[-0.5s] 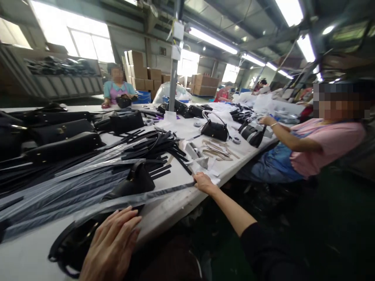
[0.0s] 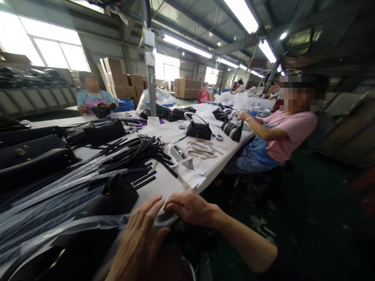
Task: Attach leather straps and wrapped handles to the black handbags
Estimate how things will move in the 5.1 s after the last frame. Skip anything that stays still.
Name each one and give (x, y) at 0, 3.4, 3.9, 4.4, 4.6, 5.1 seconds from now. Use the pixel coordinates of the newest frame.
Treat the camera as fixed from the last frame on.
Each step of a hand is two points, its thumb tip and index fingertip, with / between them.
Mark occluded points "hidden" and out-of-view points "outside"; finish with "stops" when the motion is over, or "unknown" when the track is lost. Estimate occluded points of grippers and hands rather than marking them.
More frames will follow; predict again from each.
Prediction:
black handbag with gold buckle: (91, 230) (91, 230) (91, 230) (101, 218) (100, 216) (64, 234)
black leather strap: (132, 219) (172, 180) (180, 165) (159, 173) (124, 198) (112, 208)
clear plastic strap sleeve: (94, 223) (136, 216) (141, 181) (157, 161) (142, 172) (131, 173)
right hand: (167, 209)/(165, 210) (214, 137)/(211, 142) (207, 140)/(204, 144) (159, 175)/(156, 175) (126, 203)/(127, 205) (115, 206)/(122, 214)

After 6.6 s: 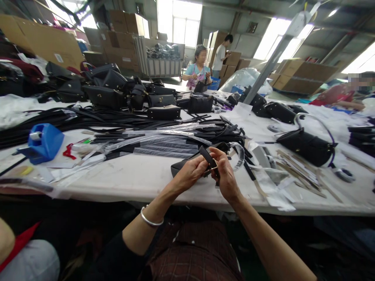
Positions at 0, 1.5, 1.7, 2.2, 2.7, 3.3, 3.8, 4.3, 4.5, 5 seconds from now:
black handbag with gold buckle: (199, 162) (219, 170) (210, 168) (212, 169) (211, 171) (212, 170) (206, 166) (214, 173) (220, 175) (223, 187)
black leather strap: (208, 158) (292, 118) (289, 153) (312, 221) (294, 253) (282, 237) (273, 237) (299, 199) (293, 195) (305, 194)
clear plastic strap sleeve: (239, 152) (210, 136) (216, 141) (224, 153) (221, 159) (230, 163) (222, 156) (226, 155) (227, 153) (226, 149)
left hand: (210, 161)/(213, 168) (209, 158)/(204, 161) (215, 180)/(213, 180) (229, 192)/(223, 194) (223, 202)/(220, 203) (241, 212)/(236, 212) (232, 199)/(227, 199) (236, 192)/(232, 195) (232, 185)/(228, 190) (229, 174)/(227, 178)
right hand: (220, 157)/(211, 148) (306, 83)/(243, 116) (248, 154)/(224, 177) (360, 213)/(323, 267) outside/(254, 250) (227, 136)/(227, 135) (233, 157)/(234, 150) (275, 184)/(256, 183) (284, 181)/(265, 182) (295, 180)/(276, 180)

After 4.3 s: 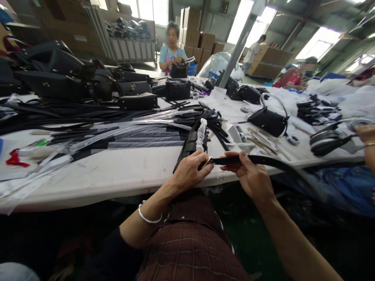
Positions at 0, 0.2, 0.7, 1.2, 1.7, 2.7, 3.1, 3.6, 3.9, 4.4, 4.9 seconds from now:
black handbag with gold buckle: (189, 151) (193, 150) (193, 161) (193, 162) (195, 161) (190, 146) (198, 144) (192, 154) (188, 163) (179, 160) (179, 161)
black leather strap: (258, 160) (254, 159) (263, 157) (253, 152) (242, 151) (261, 161) (215, 198) (173, 166) (157, 148) (158, 141) (151, 136)
clear plastic strap sleeve: (201, 135) (202, 133) (201, 130) (202, 127) (204, 128) (201, 131) (209, 133) (210, 136) (221, 133) (213, 134) (206, 134)
left hand: (212, 165)/(208, 169) (208, 160)/(205, 166) (205, 152)/(204, 156) (206, 150)/(203, 155) (209, 150)/(209, 150) (210, 154)/(205, 161) (212, 164)/(211, 163) unknown
right hand: (241, 152)/(227, 155) (248, 149)/(234, 153) (257, 147)/(243, 149) (231, 149)/(228, 151) (230, 151)/(230, 150) (216, 158)/(219, 156) (221, 162)/(215, 159) (194, 150)/(199, 127) (177, 147)/(179, 140) (179, 143)/(179, 141) (145, 145)/(139, 133)

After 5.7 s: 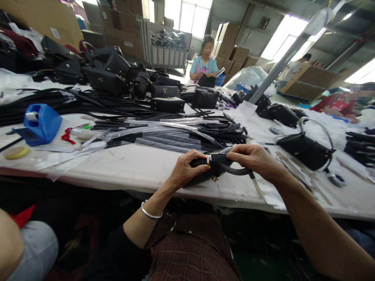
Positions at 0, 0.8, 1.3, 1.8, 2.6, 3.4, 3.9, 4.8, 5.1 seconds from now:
black leather strap: (229, 166) (207, 165) (204, 167) (203, 165) (200, 167) (199, 171) stops
clear plastic strap sleeve: (227, 150) (232, 148) (222, 151) (223, 150) (220, 149) (223, 154) stops
left hand: (209, 167)/(207, 161) (211, 172)/(207, 163) (201, 176)/(202, 163) (202, 170)/(201, 165) (199, 171)/(198, 163) (203, 178)/(203, 169) (203, 177)/(203, 174) (201, 175)/(199, 171) (201, 180)/(199, 171)
right hand: (226, 155)/(228, 160) (205, 171)/(207, 161) (210, 171)/(208, 163) (209, 170)/(206, 165) (205, 170)/(203, 166) (207, 174)/(208, 179) (206, 176)/(202, 177) (204, 173)/(202, 176) (204, 174)/(202, 176)

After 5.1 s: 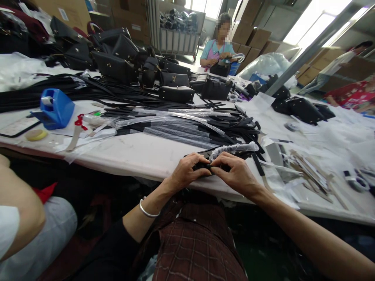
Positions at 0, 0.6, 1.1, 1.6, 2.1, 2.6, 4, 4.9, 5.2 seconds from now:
black handbag with gold buckle: (211, 165) (212, 164) (211, 163) (211, 164) (219, 161) (221, 164) (226, 173) (216, 167) (221, 165)
black leather strap: (208, 165) (210, 165) (208, 164) (210, 166) (207, 162) (206, 160) (180, 158) (216, 162) (214, 154)
clear plastic strap sleeve: (234, 148) (236, 147) (234, 146) (235, 148) (232, 144) (236, 142) (249, 149) (252, 141) (253, 139)
left hand: (210, 173)/(209, 164) (212, 173)/(209, 164) (210, 170)/(209, 162) (214, 175)/(212, 166) (207, 168)/(208, 160) (199, 164)/(201, 167) (166, 155)/(161, 156) (209, 158)/(212, 159) (208, 158)/(207, 162)
right hand: (214, 167)/(212, 169) (218, 167)/(214, 164) (214, 168)/(213, 166) (215, 169)/(214, 170) (213, 164)/(213, 167) (212, 166)/(211, 166) (214, 178)/(214, 170) (231, 168)/(217, 157) (225, 148)/(219, 145)

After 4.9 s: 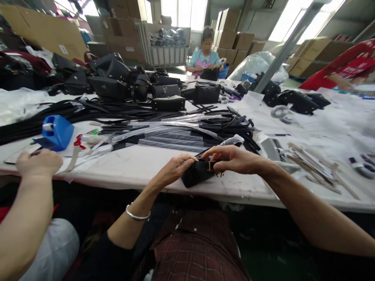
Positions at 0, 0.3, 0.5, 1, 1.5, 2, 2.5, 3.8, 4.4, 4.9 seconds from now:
black handbag with gold buckle: (202, 170) (207, 167) (203, 164) (201, 164) (199, 165) (196, 166) (201, 167) (204, 161) (205, 165) (205, 168)
black leather strap: (202, 165) (201, 158) (195, 154) (187, 164) (186, 166) (185, 164) (192, 161) (195, 157) (195, 159) (198, 162)
clear plastic strap sleeve: (232, 140) (232, 139) (220, 138) (215, 143) (213, 146) (211, 143) (212, 143) (214, 137) (215, 139) (219, 144)
left hand: (195, 162)/(200, 163) (195, 162)/(196, 166) (189, 157)/(190, 160) (184, 176)/(183, 173) (188, 181)/(191, 181) (183, 174)/(185, 176) (187, 171)/(188, 170) (190, 166)/(188, 166) (193, 168)/(191, 170) (197, 173)/(194, 173)
right hand: (215, 169)/(202, 160) (207, 150)/(203, 148) (210, 139)/(210, 135) (192, 171)/(194, 165) (188, 174)/(191, 169) (186, 166)/(188, 162) (189, 170)/(191, 168) (194, 164)/(196, 169) (196, 164)/(206, 176) (199, 171)/(206, 183)

